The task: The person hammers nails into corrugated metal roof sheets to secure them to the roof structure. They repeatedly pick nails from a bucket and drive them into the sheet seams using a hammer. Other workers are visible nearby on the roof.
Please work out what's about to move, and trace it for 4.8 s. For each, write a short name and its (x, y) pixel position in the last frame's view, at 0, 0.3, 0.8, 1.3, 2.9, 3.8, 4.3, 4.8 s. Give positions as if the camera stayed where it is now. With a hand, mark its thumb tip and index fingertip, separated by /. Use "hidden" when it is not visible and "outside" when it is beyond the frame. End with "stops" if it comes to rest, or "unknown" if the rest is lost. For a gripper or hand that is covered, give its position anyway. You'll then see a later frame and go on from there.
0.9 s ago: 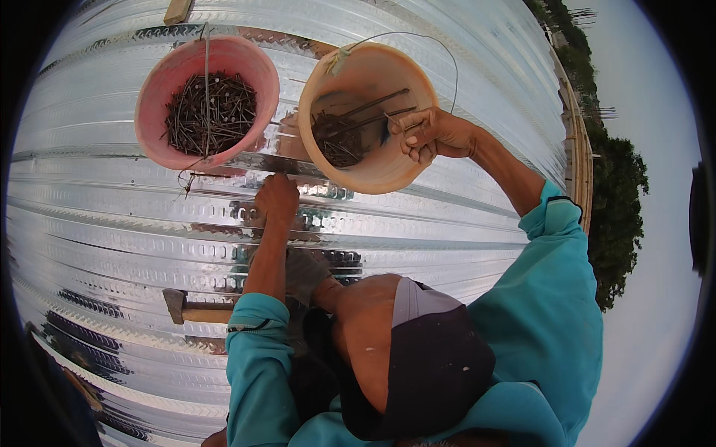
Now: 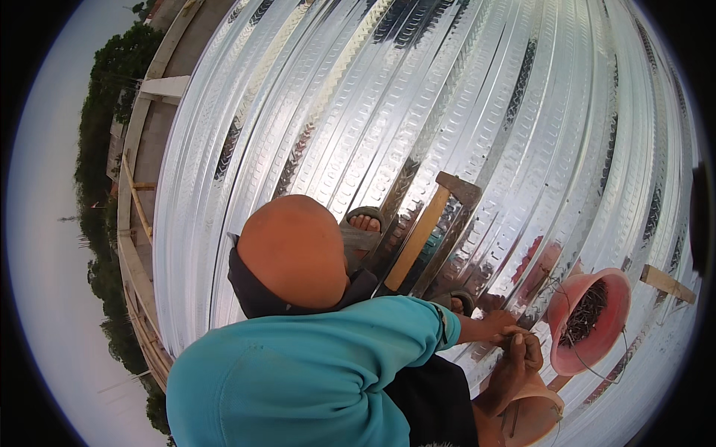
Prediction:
wooden-handled hatchet hammer: (430, 217) (430, 217) (430, 217) (430, 217) (420, 200) (402, 181) (380, 151) (378, 139)
small bunch of nails: (512, 333) (498, 308) (465, 253) (419, 189) (337, 131) (373, 106) (372, 110) (379, 109)
left hand: (504, 337)/(514, 326) (509, 306)/(508, 308) (427, 218)/(432, 219) (419, 193)/(420, 201) (343, 131)/(348, 131) (373, 108)/(379, 106) (372, 113)/(384, 110) (382, 112)/(387, 111)
right hand: (521, 336)/(511, 334) (541, 253)/(531, 254) (467, 191)/(466, 187) (421, 201)/(423, 201) (408, 207)/(415, 217) (375, 190)/(383, 198) (347, 167)/(360, 172) (352, 140)/(373, 149)

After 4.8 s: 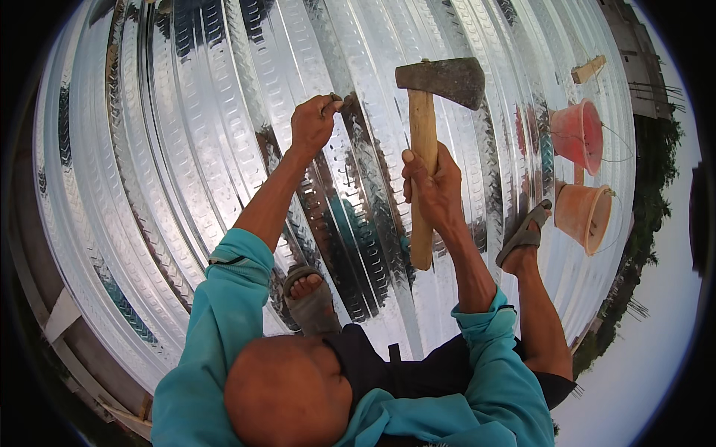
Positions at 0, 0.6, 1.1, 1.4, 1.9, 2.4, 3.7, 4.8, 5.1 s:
wooden-handled hatchet hammer: (423, 134) (409, 124) (502, 107) (387, 135) (392, 153) (334, 154) (300, 157) (411, 94) (516, 79)
small bunch of nails: (330, 104) (347, 106) (347, 102) (340, 104) (269, 118) (260, 136) (273, 130) (266, 121) (255, 120)
left hand: (340, 104)/(337, 99) (342, 113)/(346, 105) (346, 108)/(345, 100) (339, 109)/(343, 101) (280, 115)/(278, 113) (274, 129)/(275, 128) (278, 132)/(278, 129) (274, 115)/(272, 112) (259, 112)/(256, 108)
right hand: (401, 157)/(412, 148) (382, 156)/(401, 147) (421, 128)/(435, 122) (371, 150)/(384, 149) (376, 172)/(383, 171) (334, 174)/(346, 172) (305, 175)/(322, 157) (391, 100)/(412, 122) (507, 103)/(534, 106)

